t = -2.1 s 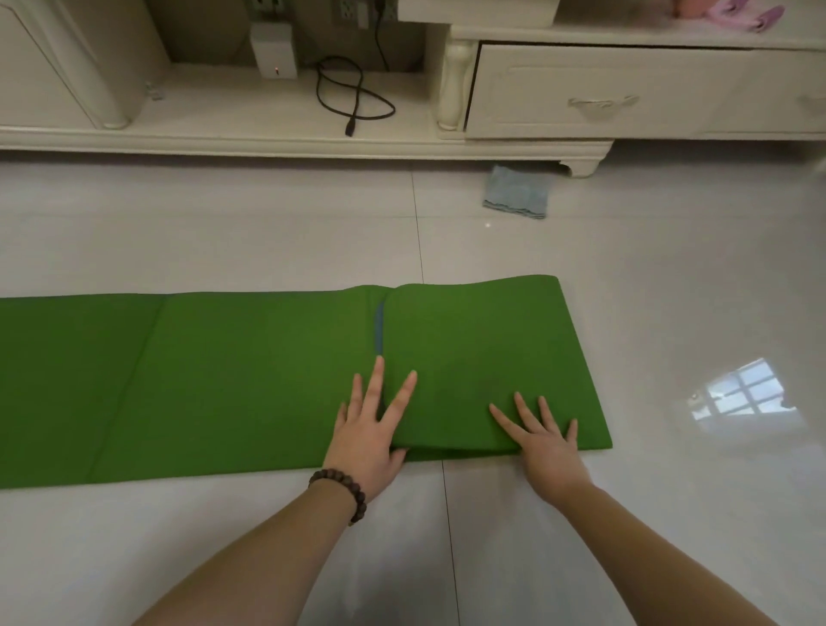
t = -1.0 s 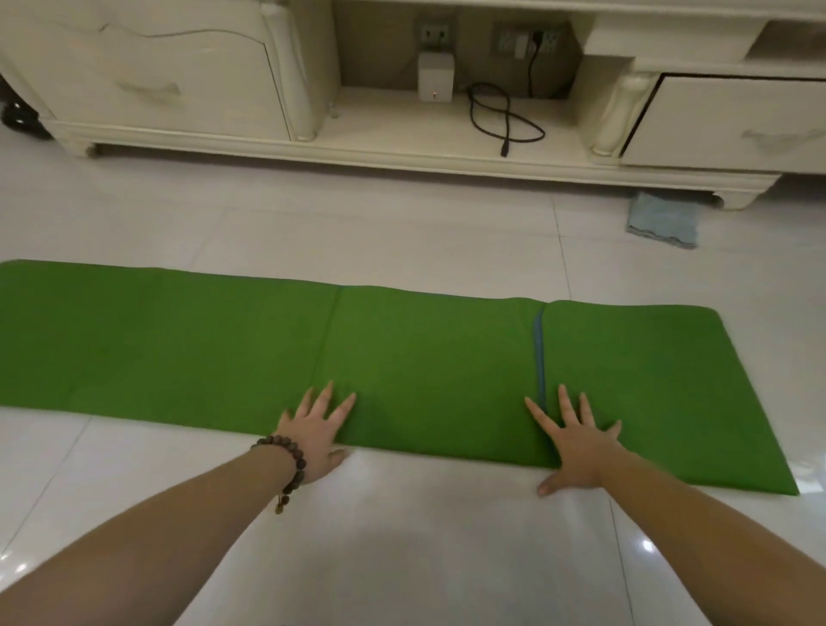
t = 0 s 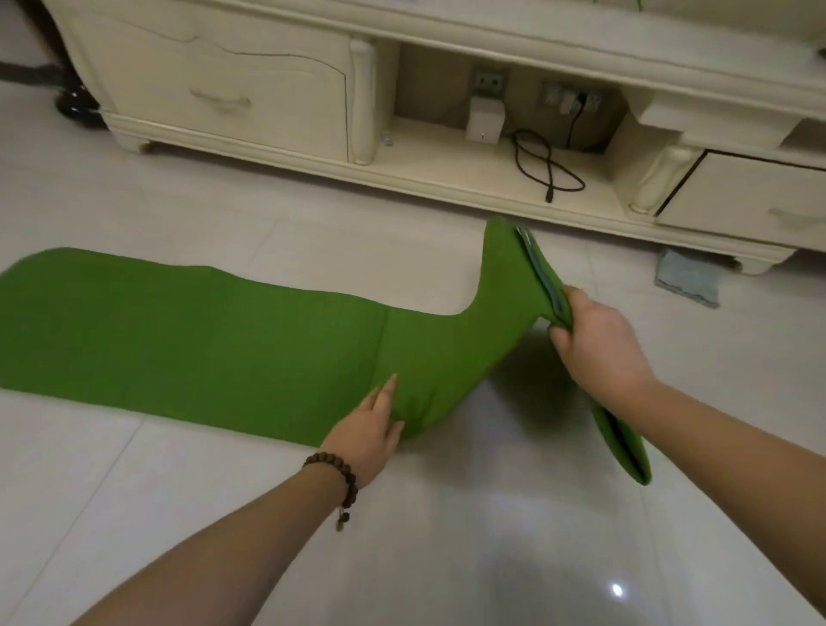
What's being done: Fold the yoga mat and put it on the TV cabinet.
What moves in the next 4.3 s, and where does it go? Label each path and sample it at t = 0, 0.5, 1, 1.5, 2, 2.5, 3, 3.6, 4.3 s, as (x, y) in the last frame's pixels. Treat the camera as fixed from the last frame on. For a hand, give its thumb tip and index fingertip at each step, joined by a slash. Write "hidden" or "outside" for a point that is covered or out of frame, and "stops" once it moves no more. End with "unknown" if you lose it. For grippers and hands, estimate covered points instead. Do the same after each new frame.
green yoga mat: (329, 361) (225, 323) (191, 335) (247, 347) (348, 366) (360, 261) (432, 298) (392, 392) (458, 313)
left hand: (402, 416)/(393, 367) (203, 252)/(196, 229) (178, 398)/(149, 350) (237, 435)/(220, 366) (321, 424)/(324, 369) (293, 262)/(260, 171) (358, 189)/(341, 37) (324, 355)/(304, 279) (388, 292)/(368, 243)
right hand: (553, 327)/(559, 290) (203, 346)/(227, 259) (288, 456)/(283, 370) (392, 404)/(360, 361) (407, 465)/(413, 391) (414, 296)/(415, 237) (424, 185)/(382, 134) (452, 362)/(423, 279) (537, 317)/(536, 270)

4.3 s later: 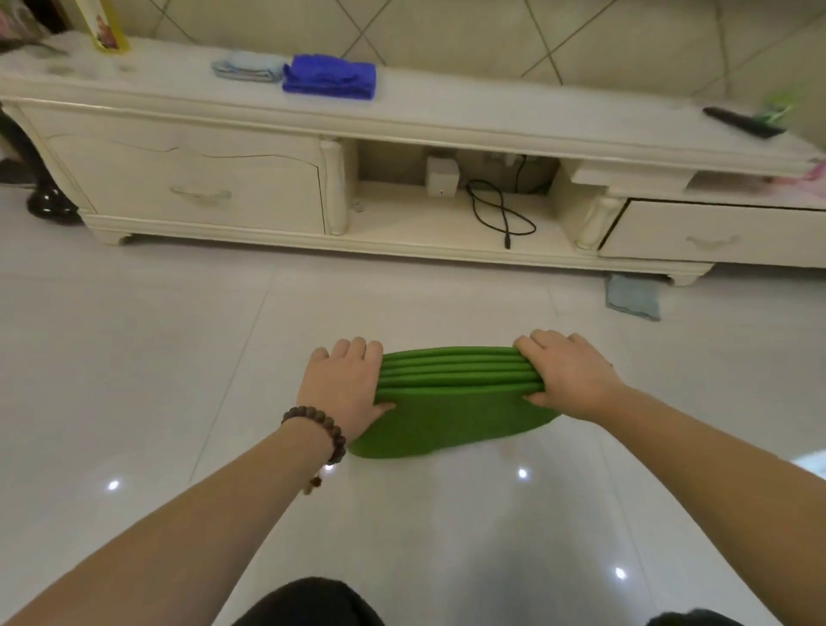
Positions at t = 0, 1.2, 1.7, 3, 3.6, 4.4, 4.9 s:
green yoga mat: (458, 398) (532, 452) (536, 445) (549, 433) (549, 437) (544, 438) (552, 439)
left hand: (401, 389)/(379, 351) (488, 483)/(448, 467) (498, 426)/(464, 427) (531, 467)/(514, 426) (529, 467)/(512, 427) (515, 447)/(486, 405) (510, 438)/(486, 396)
right hand: (519, 390)/(514, 351) (593, 492)/(615, 455) (598, 452)/(617, 463) (525, 478)/(520, 452) (500, 398)/(499, 374) (593, 473)/(611, 444) (615, 456)/(647, 432)

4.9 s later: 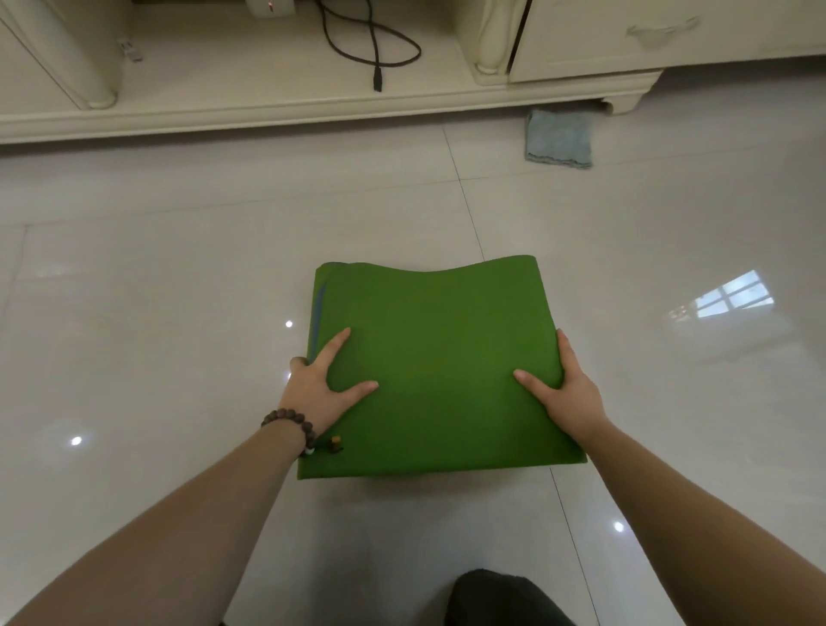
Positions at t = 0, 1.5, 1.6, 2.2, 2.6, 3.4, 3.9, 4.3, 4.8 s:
green yoga mat: (436, 365) hidden hidden hidden hidden outside outside outside outside

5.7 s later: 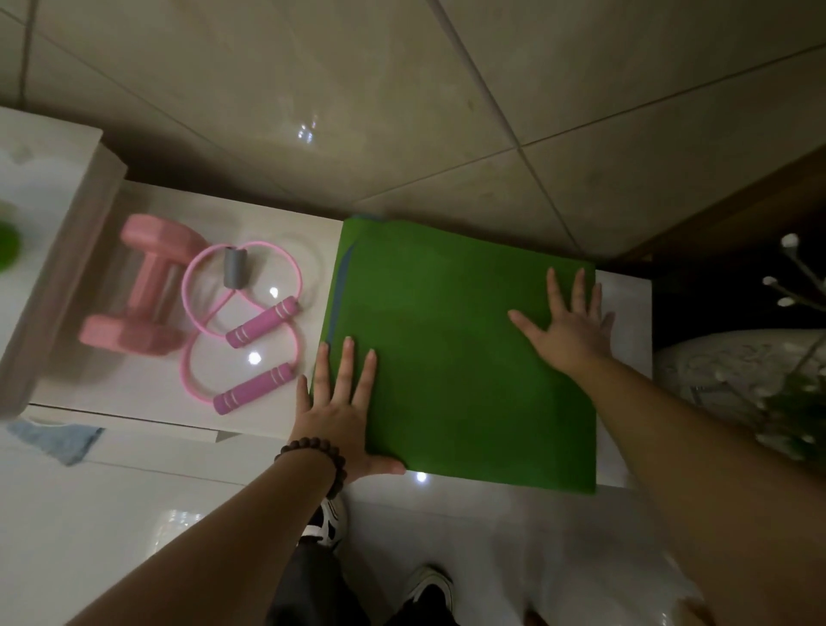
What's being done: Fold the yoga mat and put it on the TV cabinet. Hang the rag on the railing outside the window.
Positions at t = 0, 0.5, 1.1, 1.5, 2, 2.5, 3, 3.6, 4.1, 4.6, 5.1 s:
gray-blue rag: (57, 440) (57, 440) (57, 440) (57, 440) (57, 440) (57, 440) (57, 440) (41, 424) (17, 435) outside hidden
left hand: (407, 467)/(368, 351) (408, 466)/(367, 350) (413, 453)/(374, 344) outside/(47, 570) unknown
right hand: (512, 309)/(552, 272) (480, 436)/(519, 384) (523, 420)/(563, 374) outside/(565, 460) unknown

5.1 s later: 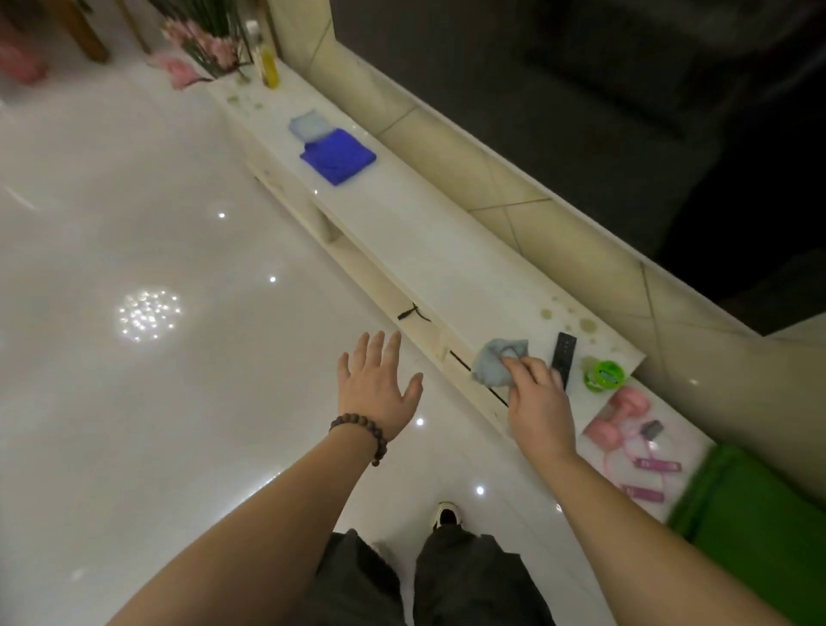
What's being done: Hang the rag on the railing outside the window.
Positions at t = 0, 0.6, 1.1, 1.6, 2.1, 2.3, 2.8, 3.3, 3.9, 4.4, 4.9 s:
gray-blue rag: (497, 361) (616, 570) outside hidden hidden hidden hidden hidden hidden hidden hidden
left hand: (418, 369)/(392, 327) (527, 499)/(537, 431) outside unknown
right hand: (512, 392)/(506, 359) outside/(631, 596) outside unknown

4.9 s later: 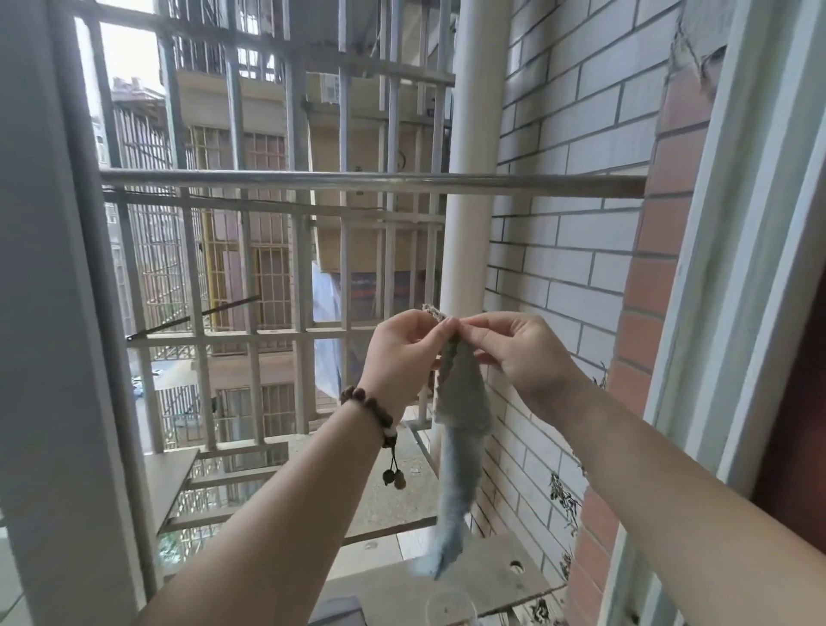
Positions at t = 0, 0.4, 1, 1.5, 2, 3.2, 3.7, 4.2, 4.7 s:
gray-blue rag: (458, 432) (459, 393) (467, 282) (462, 222) (459, 234) (463, 224) stops
left hand: (453, 320)/(448, 337) (446, 296)/(431, 301) (353, 196)/(367, 184) (389, 129)/(390, 105) (409, 155)/(408, 167) (367, 207)/(380, 222) (380, 246)/(379, 252) (372, 246)/(353, 224) (372, 299)/(347, 265)
right hand: (459, 328)/(447, 330) (515, 259)/(507, 278) (578, 185)/(570, 191) (522, 113)/(519, 104) (510, 172)/(515, 171) (543, 213)/(533, 233) (533, 263)/(533, 267) (525, 264)/(548, 239) (494, 309)/(519, 271)

